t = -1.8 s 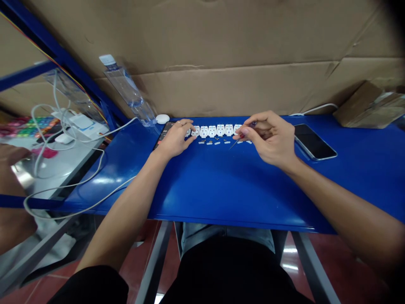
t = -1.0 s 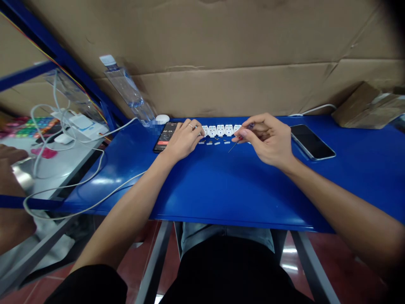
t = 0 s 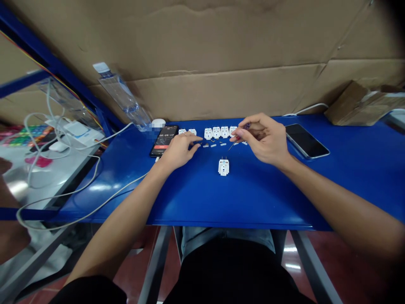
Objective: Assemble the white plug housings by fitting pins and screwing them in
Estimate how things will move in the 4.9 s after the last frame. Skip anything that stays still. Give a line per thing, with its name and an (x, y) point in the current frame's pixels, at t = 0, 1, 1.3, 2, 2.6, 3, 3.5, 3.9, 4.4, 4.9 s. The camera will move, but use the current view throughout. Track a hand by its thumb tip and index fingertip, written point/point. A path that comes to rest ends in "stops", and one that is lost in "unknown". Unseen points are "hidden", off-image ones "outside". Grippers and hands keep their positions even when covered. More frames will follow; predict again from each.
purple precision screwdriver: (242, 133) (240, 134) (240, 134) (240, 135) (238, 135) (237, 137) (235, 137) (234, 135) (244, 130) (242, 139)
tiny screw: hidden hidden hidden hidden (217, 153) (219, 154) (220, 154) (215, 160) (209, 168) (209, 168)
left hand: (197, 144)/(203, 141) (199, 145)/(202, 146) (199, 144)/(204, 145) (208, 152)/(212, 153) (217, 153)/(216, 152) (220, 156)/(219, 153) (220, 156)/(219, 153) (225, 178)/(226, 146) (208, 151)/(209, 138) (201, 145)/(203, 146)
right hand: (236, 133)/(239, 128) (234, 134)/(237, 130) (234, 134)/(237, 130) (234, 134)/(237, 130) (238, 132)/(240, 126) (236, 135)/(238, 129) (231, 145)/(228, 131) (232, 142)/(230, 124) (241, 134)/(243, 114) (239, 144)/(239, 126)

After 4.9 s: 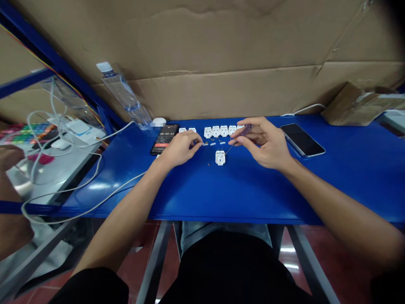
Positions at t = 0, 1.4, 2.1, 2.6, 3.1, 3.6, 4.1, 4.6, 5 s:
purple precision screwdriver: (239, 137) (238, 142) (236, 142) (237, 142) (235, 143) (234, 143) (233, 145) stops
left hand: (200, 144)/(202, 145) (219, 163)/(223, 164) (218, 163)/(220, 166) (219, 159)/(221, 159) (220, 158)/(220, 157) stops
right hand: (237, 142)/(237, 125) (235, 146)/(234, 130) (235, 146)/(234, 131) (236, 145)/(234, 130) (232, 148)/(231, 134) (232, 149)/(229, 134) (230, 150)/(227, 137) stops

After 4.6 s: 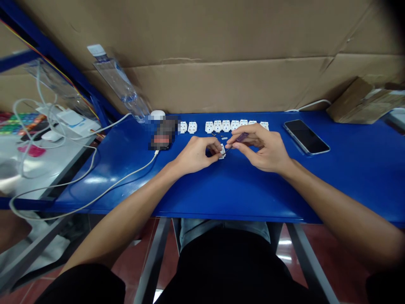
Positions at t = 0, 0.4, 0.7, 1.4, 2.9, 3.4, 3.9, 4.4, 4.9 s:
purple precision screwdriver: (237, 141) (236, 141) (237, 140) (233, 139) (232, 137) (232, 136) (231, 137) stops
left hand: (221, 153)/(223, 154) (224, 153)/(224, 153) (222, 153)/(224, 154) (223, 152)/(223, 153) (224, 152)/(224, 152) (224, 152)/(224, 151) (224, 152)/(224, 152) (219, 144)/(222, 146) (219, 157)/(222, 155)
right hand: (235, 147)/(231, 133) (235, 148)/(231, 134) (234, 146)/(230, 131) (232, 145)/(226, 125) (233, 137)/(224, 121) (231, 140)/(227, 126) (231, 139)/(221, 122) (234, 139)/(224, 121) (231, 141)/(220, 125)

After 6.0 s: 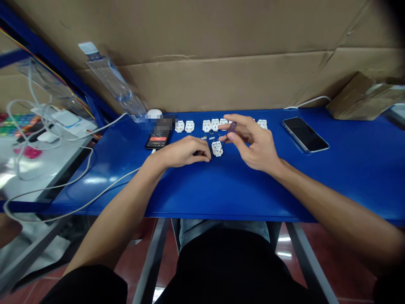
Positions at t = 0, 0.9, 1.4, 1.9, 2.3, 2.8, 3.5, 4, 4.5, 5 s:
purple precision screwdriver: (230, 133) (235, 128) (236, 127) (239, 125) (239, 126) (238, 129) (229, 135) (227, 137) (225, 139) (224, 139)
tiny screw: (209, 160) (215, 140) (216, 140) (216, 139) (216, 139) (218, 140) (215, 151) (215, 153) (216, 154) hidden
left hand: (211, 161)/(212, 165) (218, 138)/(216, 141) (217, 141)/(216, 140) (217, 139)/(216, 140) (216, 140)/(216, 140) (217, 140)/(217, 140) (215, 157)/(218, 152) (216, 156)/(219, 153) (217, 156)/(218, 154) (220, 157)/(221, 154)
right hand: (230, 138)/(224, 117) (237, 136)/(236, 119) (241, 133)/(239, 118) (244, 131)/(243, 116) (243, 130)/(244, 116) (236, 138)/(241, 120) (230, 140)/(225, 120) (229, 140)/(224, 121) (225, 143)/(220, 125) (227, 141)/(217, 121)

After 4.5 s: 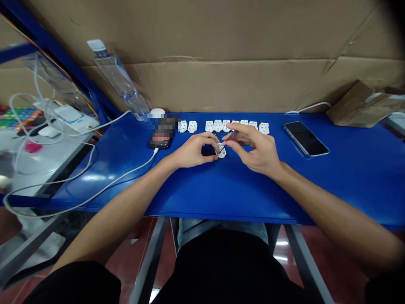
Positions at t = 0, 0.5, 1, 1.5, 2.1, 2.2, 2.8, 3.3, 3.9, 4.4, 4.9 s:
purple precision screwdriver: (228, 140) (228, 140) (230, 140) (229, 138) (230, 138) (231, 139) (230, 139) (232, 139) (233, 141) (247, 131) (248, 132)
white plug housing: (221, 151) (224, 151) (226, 152) (225, 151) (226, 152) (226, 152) (227, 153) (227, 152) (226, 152) (204, 134) (201, 124)
left hand: (219, 157)/(221, 155) (222, 158)/(223, 155) (224, 158)/(224, 154) (224, 158)/(225, 154) (225, 158)/(225, 155) (225, 158)/(225, 155) (223, 156)/(226, 155) (223, 156)/(226, 155) (222, 157)/(225, 156) (208, 142)/(206, 130) (201, 130)/(202, 117)
right hand: (229, 144)/(224, 126) (230, 142)/(222, 123) (229, 142)/(222, 125) (231, 141)/(220, 123) (230, 141)/(221, 122) (229, 141)/(224, 125) (230, 141)/(219, 127) (229, 141)/(226, 128) (227, 143)/(229, 135) (242, 126)/(247, 119) (241, 130)/(245, 124)

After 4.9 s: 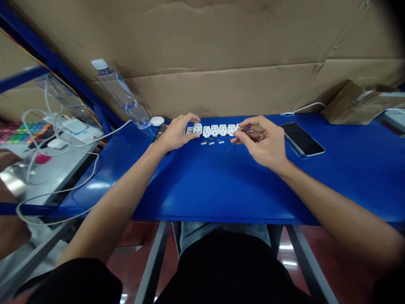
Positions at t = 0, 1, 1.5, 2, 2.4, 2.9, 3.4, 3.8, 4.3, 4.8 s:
white plug housing: (206, 132) (208, 130) (216, 152) (217, 160) stops
left hand: (199, 135)/(199, 122) (205, 137)/(206, 137) (213, 159)/(213, 159) (202, 142)/(208, 139) (205, 142)/(209, 143) (207, 142)/(208, 144) (214, 146)/(215, 148) (218, 147)/(217, 149) (218, 147)/(215, 146) (220, 149)/(217, 143)

